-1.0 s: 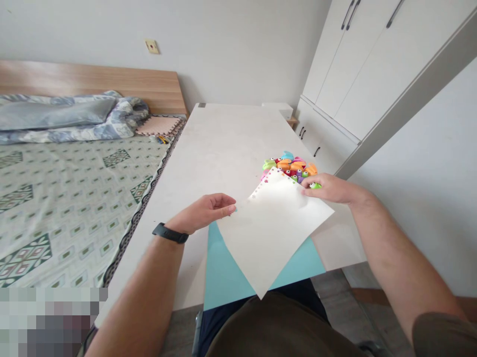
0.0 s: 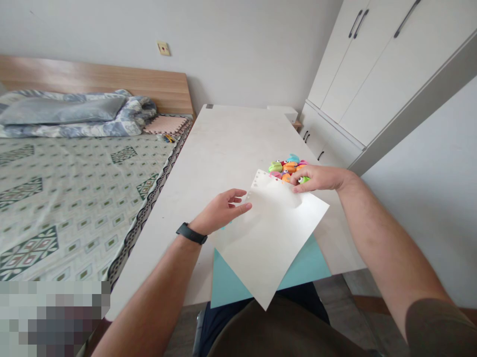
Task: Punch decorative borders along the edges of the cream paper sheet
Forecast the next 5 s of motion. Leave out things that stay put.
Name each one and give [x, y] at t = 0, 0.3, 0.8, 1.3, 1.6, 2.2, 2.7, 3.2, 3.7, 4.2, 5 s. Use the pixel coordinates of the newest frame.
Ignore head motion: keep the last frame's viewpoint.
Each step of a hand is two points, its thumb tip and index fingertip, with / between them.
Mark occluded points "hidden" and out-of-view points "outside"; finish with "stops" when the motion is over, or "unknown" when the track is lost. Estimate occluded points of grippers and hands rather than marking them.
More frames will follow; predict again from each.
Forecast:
cream paper sheet: [270, 234] [269, 234] [274, 243] [275, 247] [275, 246] [269, 249] stops
small green craft punch: [304, 179] [305, 177] [293, 182] [290, 188] [290, 190] [282, 193] [287, 175] [289, 171] [293, 171] [290, 174] [271, 186]
left hand: [250, 206]/[248, 195] [251, 209]/[250, 200] [256, 212]/[254, 215] [254, 206]/[245, 209] [254, 203]/[243, 209] [255, 199]/[252, 204] stops
right hand: [295, 193]/[296, 193] [294, 188]/[298, 187] [284, 192]/[283, 192] [281, 194]/[282, 196] [281, 195]/[283, 198] [274, 196]/[275, 198] [289, 173]/[285, 172] [293, 172]/[289, 167] [299, 173]/[293, 165] [295, 176]/[286, 166] [271, 195]/[267, 180]

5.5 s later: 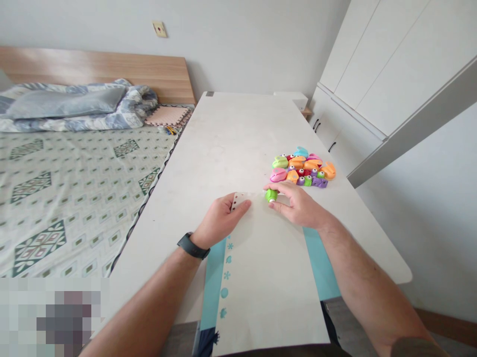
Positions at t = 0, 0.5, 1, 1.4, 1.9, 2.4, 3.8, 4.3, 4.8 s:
cream paper sheet: [268, 265] [264, 269] [264, 269] [264, 269] [263, 270] [261, 273] stops
small green craft punch: [271, 195] [270, 198] [271, 198] [271, 198] [270, 199] [265, 202] [262, 204] [265, 201] [276, 186]
left hand: [252, 202]/[248, 210] [252, 203]/[250, 209] [254, 203]/[251, 210] [253, 203]/[251, 210] [254, 204]/[251, 209] [264, 212]/[261, 196] [266, 212]/[258, 202] [259, 205]/[256, 197] [253, 201]/[253, 197]
right hand: [271, 205]/[264, 190] [270, 207]/[264, 194] [270, 207]/[265, 196] [269, 206]/[265, 197] [268, 206]/[264, 198] [265, 208]/[258, 201] [268, 211]/[256, 205] [265, 209]/[259, 198] [275, 194]/[271, 183]

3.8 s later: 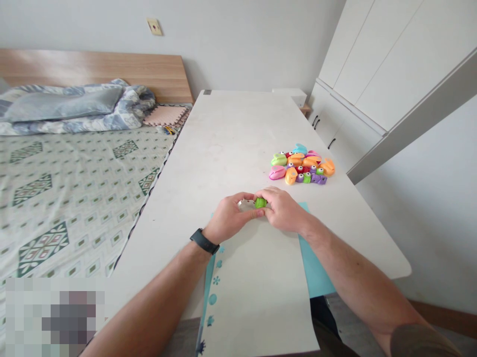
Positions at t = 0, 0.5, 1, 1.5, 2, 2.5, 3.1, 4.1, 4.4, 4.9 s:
small green craft punch: [260, 202] [263, 199] [273, 184] [279, 180] [274, 186] [269, 188] [267, 185] [269, 185] [266, 186] [270, 182]
left hand: [264, 211]/[257, 200] [257, 203]/[254, 195] [251, 199]/[251, 196] [250, 200]/[250, 198] [251, 201]/[251, 197] [250, 202]/[251, 197] [249, 202]/[251, 197] [252, 208]/[256, 206] [252, 207]/[256, 205] [251, 206]/[252, 208]
right hand: [266, 209]/[254, 204] [263, 208]/[257, 197] [272, 192]/[268, 181] [285, 175]/[277, 179] [274, 180]/[271, 184] [268, 184]/[268, 190] [267, 182]/[267, 187] [269, 181]/[268, 187] [266, 180]/[266, 185] [271, 176]/[269, 180]

